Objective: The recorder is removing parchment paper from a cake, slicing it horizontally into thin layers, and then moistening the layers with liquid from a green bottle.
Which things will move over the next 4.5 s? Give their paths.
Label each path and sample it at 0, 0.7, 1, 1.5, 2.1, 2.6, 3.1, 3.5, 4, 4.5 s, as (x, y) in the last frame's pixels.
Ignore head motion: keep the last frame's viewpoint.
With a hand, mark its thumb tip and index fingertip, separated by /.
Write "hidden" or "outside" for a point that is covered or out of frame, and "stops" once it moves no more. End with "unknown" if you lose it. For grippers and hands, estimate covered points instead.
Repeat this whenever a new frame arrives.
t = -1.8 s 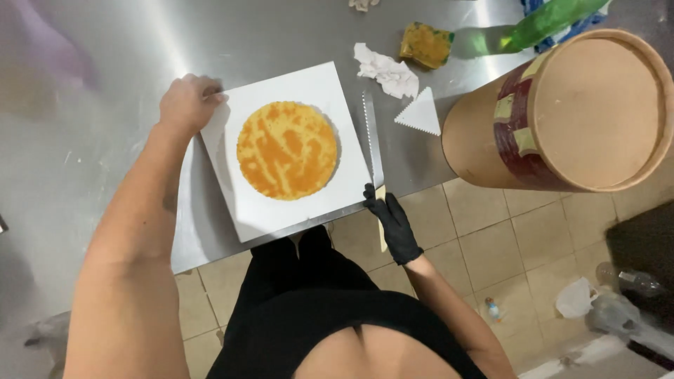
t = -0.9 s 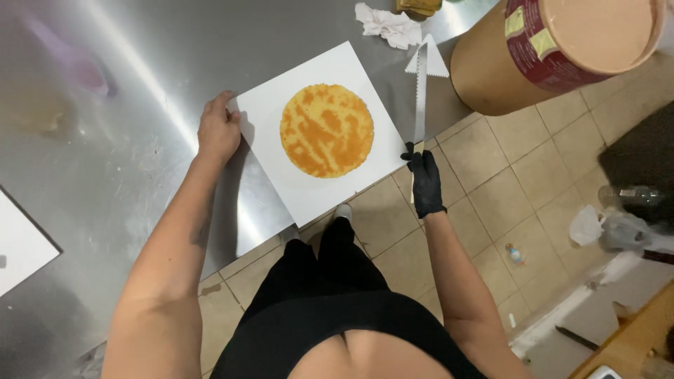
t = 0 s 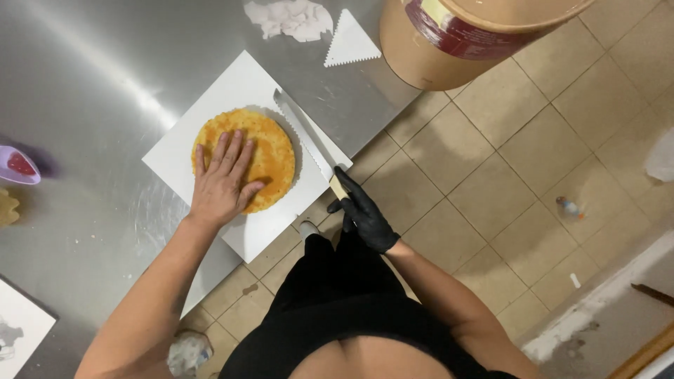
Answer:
serrated knife with cream handle: (318, 156) (310, 162) (309, 166) (301, 155) (308, 174) (307, 183) (299, 158) (318, 191) (297, 179) (284, 175)
left hand: (266, 184)/(250, 141) (273, 181)/(261, 138) (273, 180)/(263, 139) (275, 174)/(263, 136) (278, 174)/(265, 136) (279, 168)/(259, 132) (269, 177)/(250, 135) (277, 187)/(269, 145) (276, 171)/(252, 136) (264, 164)/(234, 134)
right hand: (342, 200)/(339, 171) (335, 205)/(332, 178) (329, 209)/(328, 181) (324, 200)/(321, 171) (328, 217)/(327, 184) (328, 229)/(324, 198) (326, 197)/(318, 169) (352, 237)/(342, 209) (324, 231)/(320, 201) (311, 222)/(307, 192)

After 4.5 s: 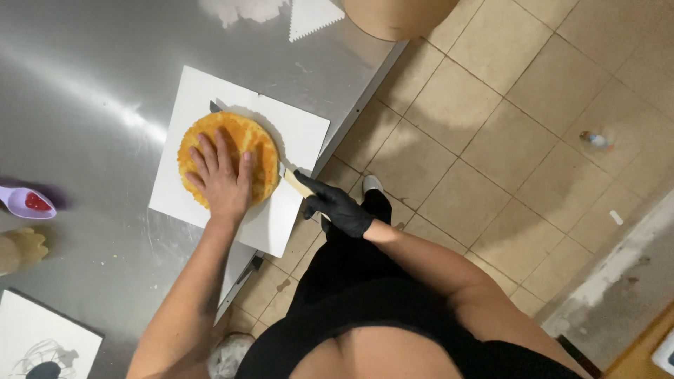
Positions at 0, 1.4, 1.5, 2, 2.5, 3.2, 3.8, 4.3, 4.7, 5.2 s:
white square cake board: (236, 162) (236, 163) (238, 162) (240, 164) (235, 162) (243, 164) (249, 166) (240, 166) (226, 155) (227, 162)
round sponge cake (base layer): (229, 162) (225, 165) (228, 164) (230, 168) (225, 165) (235, 172) (240, 173) (232, 171) (220, 160) (222, 164)
serrated knife with cream handle: (271, 160) (270, 168) (269, 160) (288, 179) (277, 184) (300, 171) (293, 179) (280, 188) (261, 182) (266, 184)
left hand: (249, 153)/(215, 130) (245, 162)/(210, 138) (246, 174)/(215, 139) (258, 175)/(233, 140) (247, 165)/(217, 140) (262, 181)/(245, 146) (266, 168)/(236, 140) (255, 160)/(223, 137) (234, 152)/(201, 139) (188, 178)/(162, 167)
right hand: (308, 201)/(298, 172) (308, 206)/(297, 179) (315, 192)/(302, 170) (326, 218)/(315, 193) (312, 225)/(303, 197) (349, 196)/(331, 177) (334, 223)/(323, 195) (316, 235)/(306, 207) (297, 225)/(287, 198) (295, 232)/(288, 202)

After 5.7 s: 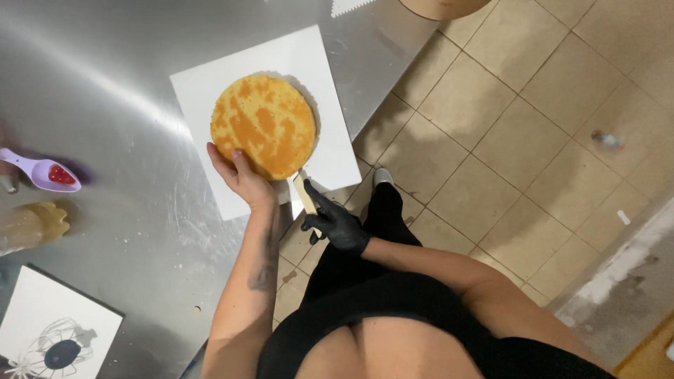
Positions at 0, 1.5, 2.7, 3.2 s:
white square cake board: (266, 125) (249, 140) (244, 150) (244, 150)
round sponge cake (base layer): (262, 126) (245, 142) stops
round sponge cake top layer: (262, 126) (235, 145) (214, 161) (218, 145)
serrated knife with cream handle: (289, 163) (263, 195) (165, 266) (165, 266)
left hand: (236, 153)/(213, 145) (215, 165)/(181, 167) (168, 277)/(149, 268) (229, 203)/(201, 173)
right hand: (308, 220)/(308, 183) (299, 232)/(286, 205) (255, 261)/(229, 250) (277, 129)/(227, 105)

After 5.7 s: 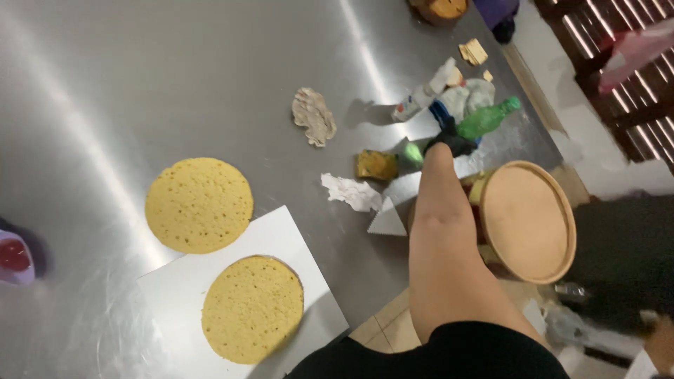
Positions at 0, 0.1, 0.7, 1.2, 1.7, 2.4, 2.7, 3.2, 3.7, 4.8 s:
green plastic bottle: (476, 125) (473, 128) (438, 168) (323, 342) (317, 332) (257, 336) (225, 355) outside outside (301, 353)
right hand: (442, 119)/(470, 144) (444, 114)/(472, 136) (410, 183)/(455, 165) (349, 338)/(331, 299) (350, 309)/(327, 279) (309, 294)/(286, 269) (287, 301)/(263, 277) (255, 338)/(228, 316) (274, 371)/(249, 350) (341, 325)/(326, 303)

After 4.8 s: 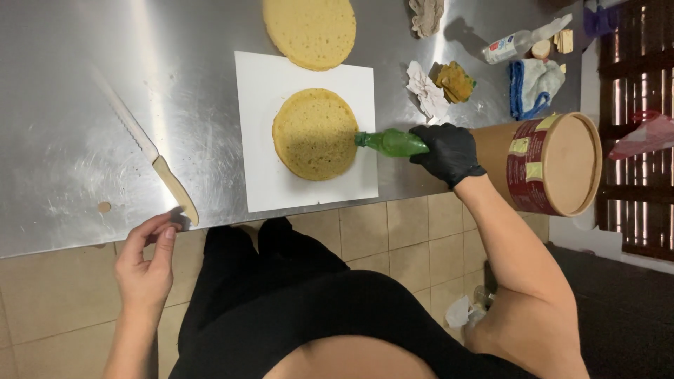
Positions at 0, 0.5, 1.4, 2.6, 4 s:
green plastic bottle: (400, 143) (373, 100) (388, 149) (371, 105) (386, 131)
right hand: (413, 160)/(412, 135) (389, 117)/(391, 95) (402, 164)/(400, 139) (389, 123)/(395, 100) (404, 143)/(408, 123)

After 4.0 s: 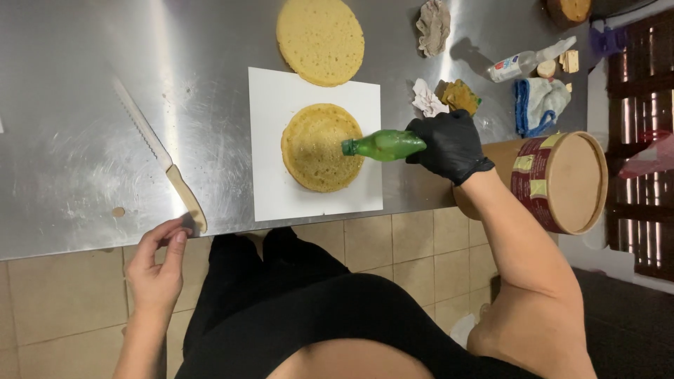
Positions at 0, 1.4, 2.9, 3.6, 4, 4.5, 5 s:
green plastic bottle: (391, 145) (380, 165) (373, 122) (377, 156) (388, 155) (383, 134) (394, 151)
right hand: (409, 157)/(412, 139) (396, 181)/(399, 156) (388, 139)/(395, 118) (392, 172)/(395, 148) (400, 173)/(403, 145) (397, 154)/(403, 131) (406, 172)/(409, 143)

